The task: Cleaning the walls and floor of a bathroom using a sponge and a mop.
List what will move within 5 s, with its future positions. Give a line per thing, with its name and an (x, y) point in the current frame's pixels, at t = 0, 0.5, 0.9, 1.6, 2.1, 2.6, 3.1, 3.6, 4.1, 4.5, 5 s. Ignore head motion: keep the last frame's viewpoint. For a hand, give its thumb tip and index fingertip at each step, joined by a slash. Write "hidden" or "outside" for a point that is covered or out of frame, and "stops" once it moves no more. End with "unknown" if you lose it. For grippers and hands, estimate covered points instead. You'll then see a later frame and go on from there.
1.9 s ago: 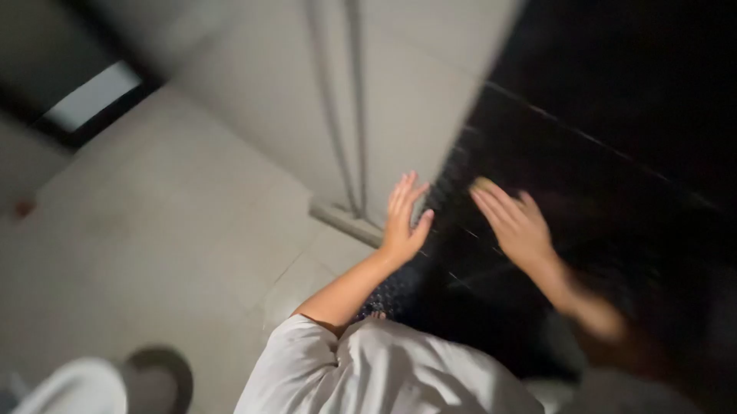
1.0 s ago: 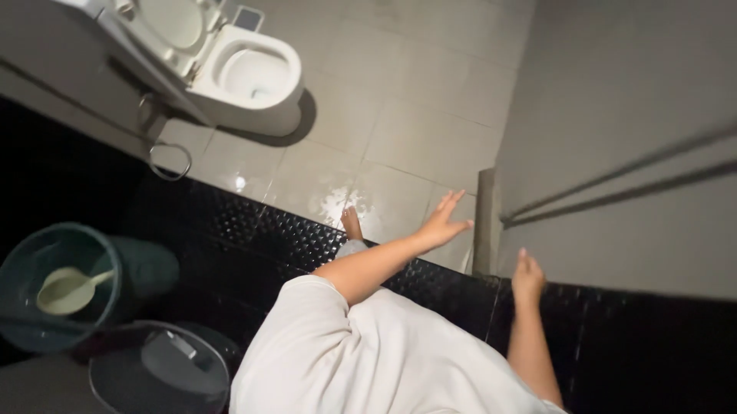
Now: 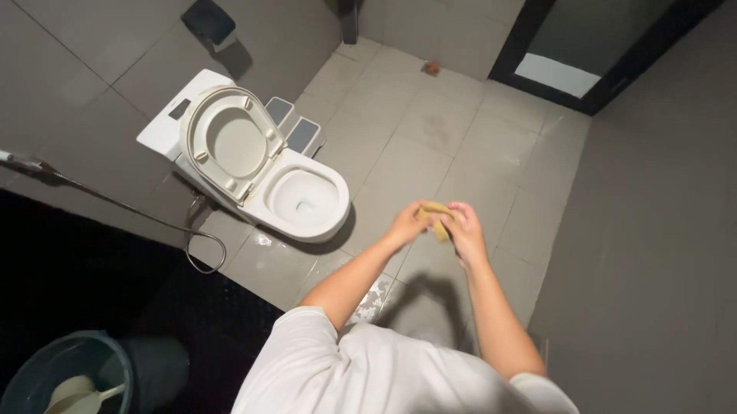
yellow sponge: (435, 215) (430, 129) (404, 76) (393, 8) outside outside outside stops
white flat mop with metal handle: (348, 21) (348, 21) (348, 21) (348, 21) (348, 21) (348, 21) (348, 21) outside outside outside outside
left hand: (434, 218)/(431, 205) (414, 111)/(414, 115) (386, 57)/(391, 60) outside outside outside outside outside outside outside outside
right hand: (444, 221)/(449, 206) (443, 122)/(448, 109) (423, 59)/(423, 41) outside outside outside outside outside outside outside outside

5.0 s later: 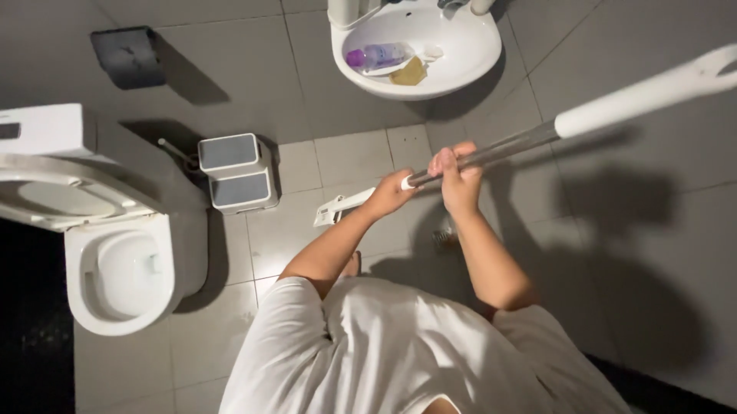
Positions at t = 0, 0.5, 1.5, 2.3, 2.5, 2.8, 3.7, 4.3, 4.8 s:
white flat mop with metal handle: (415, 181) (424, 221) (378, 211) (406, 244) (438, 274) (428, 269) (443, 195) (466, 225) (476, 280)
left hand: (423, 190)/(417, 183) (437, 236)/(430, 231) (394, 206)/(380, 209) (425, 246)/(415, 247) (460, 282)/(452, 284) (452, 279)/(446, 280) (469, 191)/(459, 191) (491, 230)/(484, 227) (503, 299)/(498, 292)
right hand: (447, 150)/(454, 156) (465, 258)/(471, 234) (403, 255)/(412, 253) (461, 309)/(463, 315) (514, 379)/(516, 388) (494, 385)/(500, 389) (514, 231)/(520, 242) (548, 295)/(551, 302) (594, 411)/outside

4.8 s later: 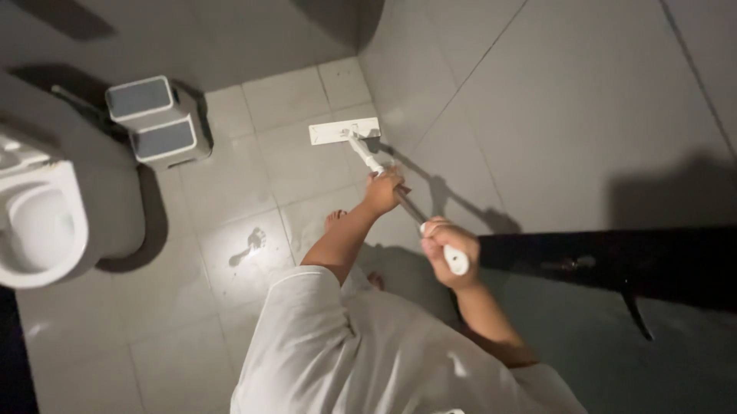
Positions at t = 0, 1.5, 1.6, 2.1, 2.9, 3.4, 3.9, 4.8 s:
white flat mop with metal handle: (395, 190) (255, 175) (262, 186) (263, 188) (225, 138) (189, 133) (179, 231) (184, 170)
left hand: (406, 194)/(401, 187) (302, 181)/(294, 179) (304, 187)/(297, 184) (300, 187)/(298, 183) (272, 145)/(269, 137) (241, 145)/(238, 140) (242, 227)/(235, 220) (226, 181)/(232, 166)
right hand: (424, 239)/(433, 246) (245, 217)/(262, 227) (253, 229)/(267, 239) (256, 236)/(267, 247) (197, 169)/(208, 180) (137, 166)/(149, 177) (116, 304)/(128, 316) (108, 231)/(120, 241)

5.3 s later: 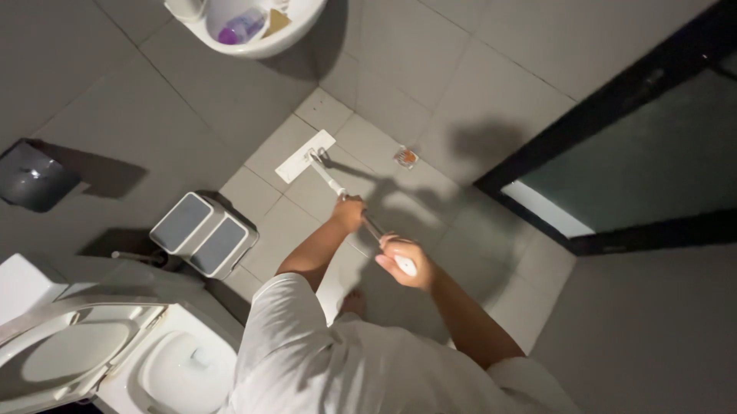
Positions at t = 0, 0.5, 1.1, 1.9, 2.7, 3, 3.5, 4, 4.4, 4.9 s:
white flat mop with metal handle: (358, 213) (442, 301) (429, 275) (410, 259) (396, 211) (400, 211) (388, 221) (417, 306) (436, 391) (440, 305)
left hand: (368, 217)/(367, 208) (441, 295)/(439, 291) (426, 274)/(432, 272) (415, 264)/(418, 262) (400, 216)/(401, 218) (400, 218)/(401, 215) (392, 224)/(394, 225) (416, 299)/(422, 297) (434, 373)/(436, 371) (439, 293)/(443, 292)
right hand: (379, 259)/(390, 261) (482, 373)/(491, 385) (448, 336)/(445, 342) (432, 320)/(428, 327) (407, 247)/(407, 256) (414, 248)/(411, 258) (396, 262)/(395, 274) (444, 378)/(438, 375) outside (433, 351)/(431, 365)

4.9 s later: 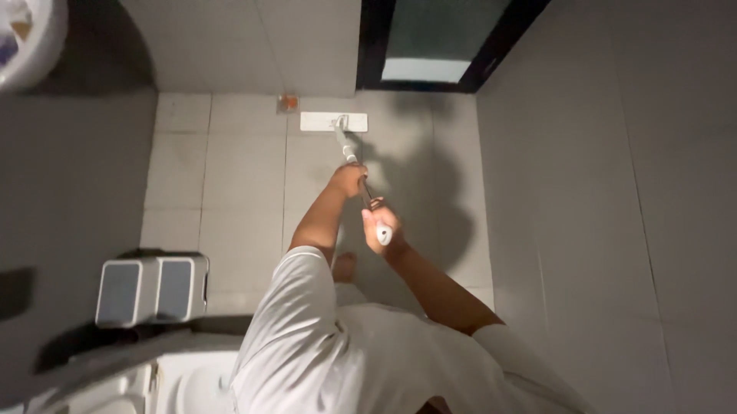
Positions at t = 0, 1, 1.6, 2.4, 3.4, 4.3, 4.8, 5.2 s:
white flat mop with metal handle: (360, 181) (400, 211) (441, 233) (479, 153) (544, 253) (499, 152) (530, 241) (501, 295)
left hand: (363, 177)/(366, 175) (400, 214)/(404, 207) (437, 225)/(442, 225) (472, 155)/(469, 154) (530, 247)/(528, 246) (493, 181)/(498, 172) (525, 238)/(517, 234) (488, 273)/(496, 269)
right hand: (365, 211)/(370, 221) (424, 253)/(423, 256) (456, 276)/(461, 282) (509, 179)/(513, 191) (596, 304)/(597, 314) (504, 194)/(512, 198) (570, 288)/(576, 294) (579, 369)/(583, 369)

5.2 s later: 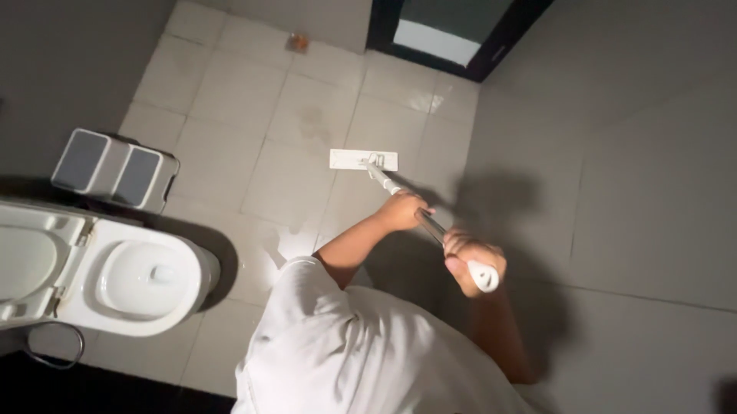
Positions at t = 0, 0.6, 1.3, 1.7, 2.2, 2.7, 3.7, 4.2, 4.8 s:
white flat mop with metal handle: (418, 214) (339, 116) (277, 162) (298, 213) (237, 205) (216, 167) (301, 153) (303, 87) (198, 34)
left hand: (422, 212)/(431, 212) (354, 130)/(361, 120) (299, 160)/(300, 160) (309, 194)/(307, 202) (252, 189)/(253, 196) (239, 156)/(236, 164) (309, 151)/(303, 157) (318, 99)/(321, 93) (229, 60)/(231, 52)
right hand: (450, 257)/(457, 263) (322, 140)/(334, 144) (285, 202)/(299, 197) (337, 249)/(353, 240) (272, 242)/(284, 229) (238, 170)/(253, 166) (347, 141)/(358, 138) (331, 92)/(341, 92) (189, 31)/(202, 30)

